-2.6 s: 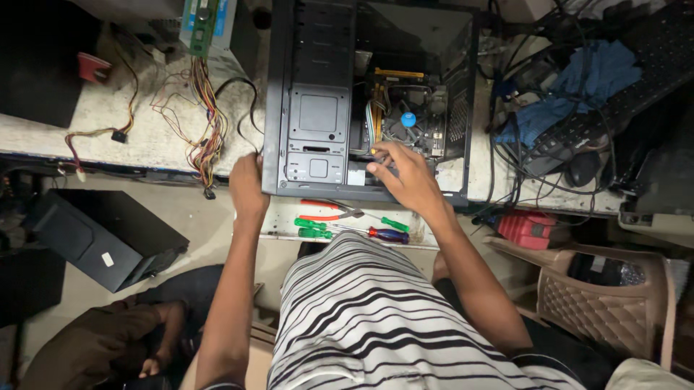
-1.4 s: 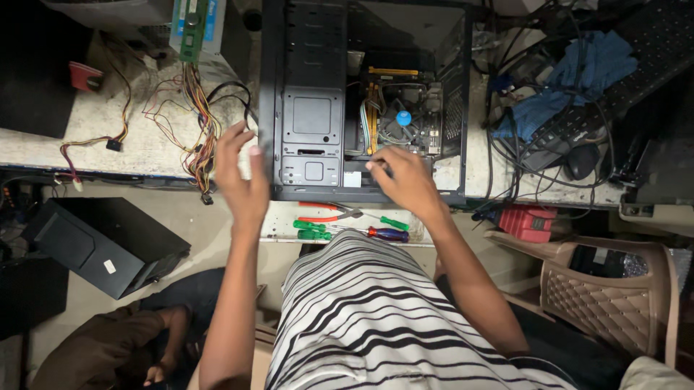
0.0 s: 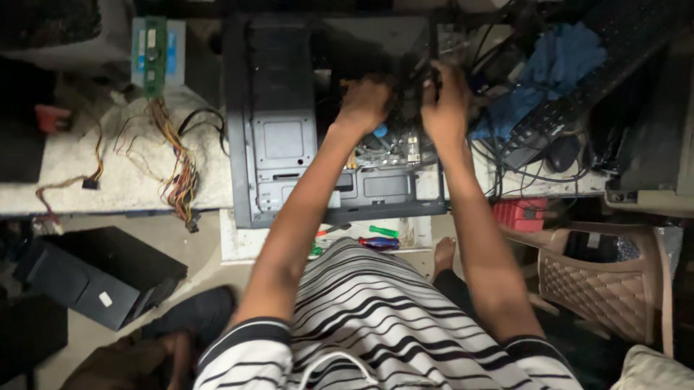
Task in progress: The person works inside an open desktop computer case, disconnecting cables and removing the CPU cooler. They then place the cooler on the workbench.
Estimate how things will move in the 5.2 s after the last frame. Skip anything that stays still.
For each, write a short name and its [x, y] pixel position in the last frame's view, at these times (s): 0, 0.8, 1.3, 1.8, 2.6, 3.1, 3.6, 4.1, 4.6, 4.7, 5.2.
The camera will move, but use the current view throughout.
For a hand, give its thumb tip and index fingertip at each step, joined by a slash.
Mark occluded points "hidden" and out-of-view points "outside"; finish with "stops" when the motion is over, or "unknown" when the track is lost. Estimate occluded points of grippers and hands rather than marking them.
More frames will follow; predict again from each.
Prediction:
grey cable with small black connector: hidden [334, 131] [335, 125] [335, 127] [337, 127] [335, 129] [337, 125] [335, 126] [332, 122] [332, 120] [370, 46]
left hand: [385, 103]/[387, 90] [390, 105]/[385, 97] [393, 101]/[392, 91] [395, 103]/[397, 92] [400, 97]/[399, 89] [405, 102]/[399, 94] [409, 101]/[399, 88] [403, 102]/[400, 90] [409, 98]/[401, 90] [409, 103]/[401, 87] [373, 49]/[376, 49]

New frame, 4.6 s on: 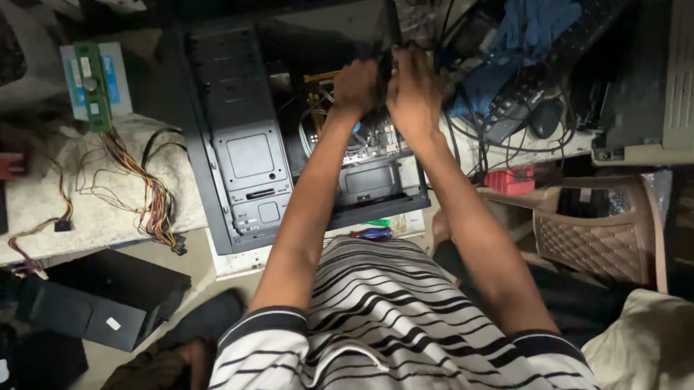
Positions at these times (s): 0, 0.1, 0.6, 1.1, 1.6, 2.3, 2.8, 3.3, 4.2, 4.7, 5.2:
grey cable with small black connector: [305, 122] [305, 121] [324, 42] [297, 68] [300, 73] [296, 71] [295, 71] [295, 72] [301, 66] [354, 53] [335, 88]
left hand: [382, 85]/[372, 77] [381, 90]/[371, 75] [327, 45]/[330, 44] [291, 69]/[290, 70] [291, 77]/[292, 76] [288, 75]/[285, 72] [287, 77]/[283, 74] [288, 77]/[283, 73] [294, 68]/[293, 67] [316, 67]/[317, 65] [323, 102]/[308, 90]
right hand: [400, 75]/[399, 51] [400, 77]/[397, 50] [395, 70]/[395, 47] [392, 66]/[392, 41] [391, 68]/[384, 42] [337, 173]/[340, 160] [346, 153]/[345, 151] [344, 158]/[346, 149] [351, 126]/[354, 116] [345, 68]/[344, 66] [344, 73]/[348, 57]

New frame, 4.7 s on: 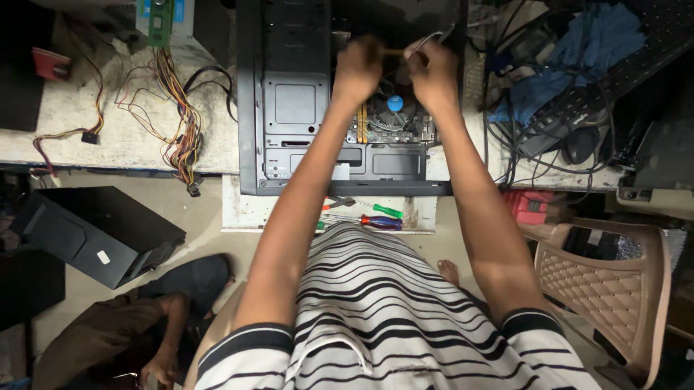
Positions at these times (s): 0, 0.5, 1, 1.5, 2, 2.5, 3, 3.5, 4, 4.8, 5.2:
grey cable with small black connector: [423, 42] [387, 75] [375, 78] [382, 84] [391, 138] [400, 142] [405, 140] stops
left hand: [380, 48]/[381, 47] [375, 85]/[363, 70] [354, 103]/[350, 95] [369, 134]/[365, 111] [369, 83]/[367, 68] [378, 68]/[376, 72] [375, 70]/[373, 75] [380, 73]/[377, 73] [377, 76]/[377, 74] stops
right hand: [410, 55]/[409, 53] [398, 64]/[406, 49] [382, 66]/[387, 77] [400, 67]/[386, 64] [407, 175]/[396, 158] [403, 176]/[400, 162] [408, 173]/[406, 165] [405, 173]/[406, 167] [407, 174]/[407, 167] [411, 180]/[410, 166] [411, 183]/[410, 165]

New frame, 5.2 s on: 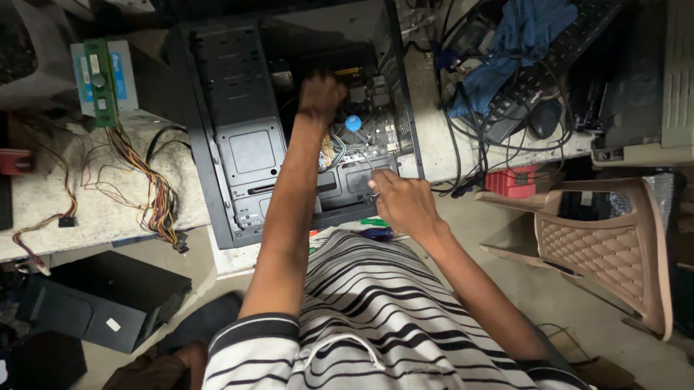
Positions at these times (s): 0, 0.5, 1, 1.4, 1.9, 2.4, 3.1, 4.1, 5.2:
grey cable with small black connector: [367, 160] [369, 162] [363, 160] [356, 159] [388, 148] [378, 116] [347, 115] [313, 151] [301, 150]
cable with green-white wires and black connector: [338, 145] [338, 134] [352, 120] [339, 124] [409, 84] [354, 118] [323, 105] [310, 150] [298, 148]
left hand: [332, 95]/[333, 94] [328, 73]/[333, 64] [342, 97]/[341, 93] [331, 104]/[329, 97] [405, 101]/[403, 80] [341, 121]/[349, 98] [361, 157]/[360, 158] [266, 202]/[248, 193] [273, 202]/[255, 190]
right hand: [381, 195]/[376, 178] [382, 193]/[377, 180] [378, 187]/[372, 177] [382, 178]/[371, 175] [405, 145]/[374, 147] [411, 52]/[391, 91] [338, 121]/[336, 132] [258, 131]/[259, 135] [295, 140]/[280, 127]

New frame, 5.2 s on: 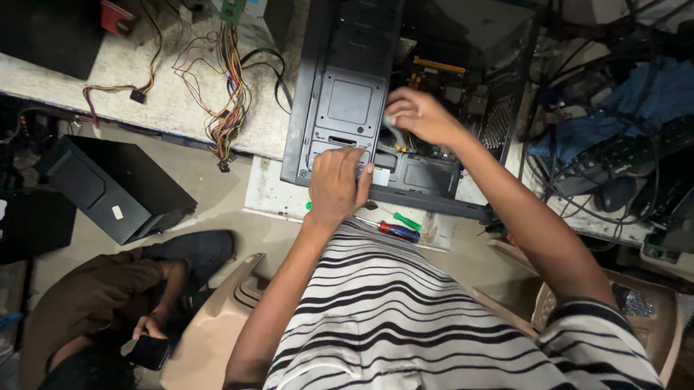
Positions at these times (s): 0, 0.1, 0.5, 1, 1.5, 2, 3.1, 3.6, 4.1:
grey cable with small black connector: [395, 132] [400, 116] [390, 132] hidden hidden hidden hidden hidden hidden
cable with green-white wires and black connector: [393, 129] [400, 115] [389, 130] hidden hidden hidden hidden hidden hidden
left hand: [369, 165]/[363, 147] [370, 165]/[363, 148] [370, 165]/[364, 148] [372, 168]/[363, 151] [371, 167]/[364, 151] [370, 167]/[365, 152] [364, 166]/[361, 151] [413, 125]/[415, 107] [428, 83]/[423, 81]
right hand: [395, 121]/[386, 103] [399, 125]/[393, 108] [387, 128]/[380, 115] [351, 91]/[341, 95] [344, 94]/[334, 99] [394, 137]/[389, 127] [384, 129]/[379, 123] [506, 97]/[510, 91] [498, 106]/[503, 101]

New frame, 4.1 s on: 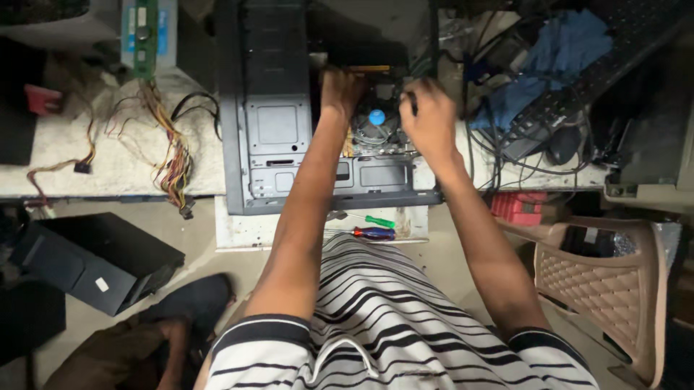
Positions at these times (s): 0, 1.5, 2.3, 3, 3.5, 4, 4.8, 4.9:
thin red and white wires: hidden hidden [368, 101] [354, 102] [315, 96] hidden hidden hidden
left hand: [353, 85]/[348, 84] [358, 88]/[356, 86] [370, 98]/[374, 96] [323, 110]/[323, 93] [241, 179]/[225, 163] [242, 180]/[224, 166] [241, 179]/[229, 171] [240, 178]/[229, 170]
right hand: [405, 96]/[408, 90] [407, 105]/[413, 95] [403, 102]/[412, 93] [363, 118]/[358, 119] [312, 104]/[303, 100] [262, 123]/[255, 126] [330, 100]/[324, 99] [329, 119]/[330, 103]

